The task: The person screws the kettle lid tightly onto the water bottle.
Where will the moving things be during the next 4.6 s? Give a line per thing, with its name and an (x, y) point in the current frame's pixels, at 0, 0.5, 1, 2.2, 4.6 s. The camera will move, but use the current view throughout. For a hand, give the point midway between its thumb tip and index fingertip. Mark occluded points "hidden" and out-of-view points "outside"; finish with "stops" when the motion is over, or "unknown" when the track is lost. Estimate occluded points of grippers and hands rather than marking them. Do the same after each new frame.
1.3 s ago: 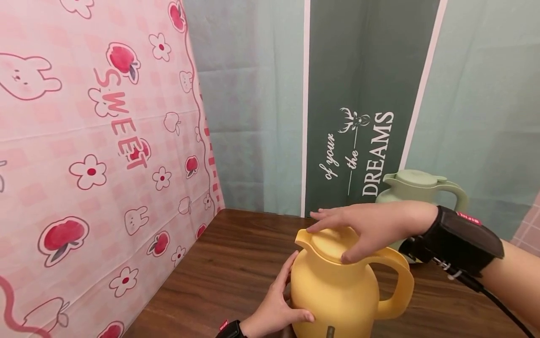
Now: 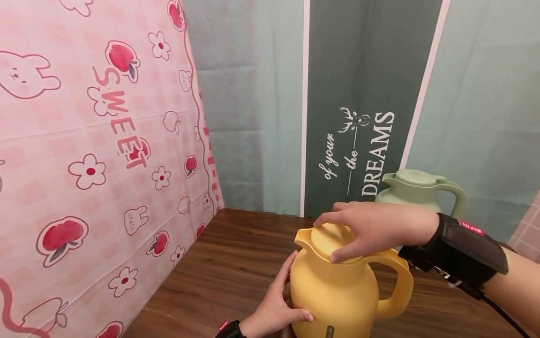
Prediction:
yellow thermos kettle: (334, 296) (333, 296) (333, 296) (336, 295) (335, 265)
yellow kettle lid: (334, 240) (333, 243) (334, 243) (339, 241) (337, 214)
left hand: (309, 280) (308, 281) (309, 280) (315, 287) (315, 298)
right hand: (329, 249) (324, 252) (323, 251) (351, 249) unknown

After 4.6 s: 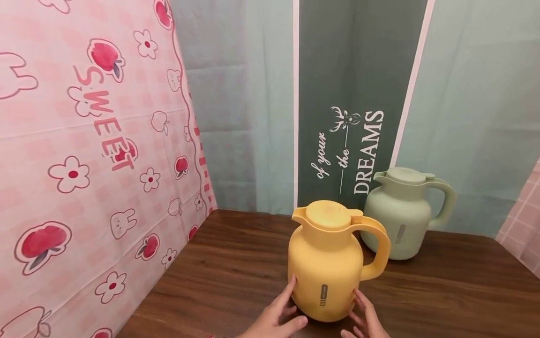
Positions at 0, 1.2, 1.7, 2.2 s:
yellow thermos kettle: (326, 266) (318, 224) (317, 216) (315, 208)
yellow kettle lid: (327, 214) (319, 180) (319, 174) (316, 169)
left hand: (306, 299) (305, 242) (308, 236) (310, 229)

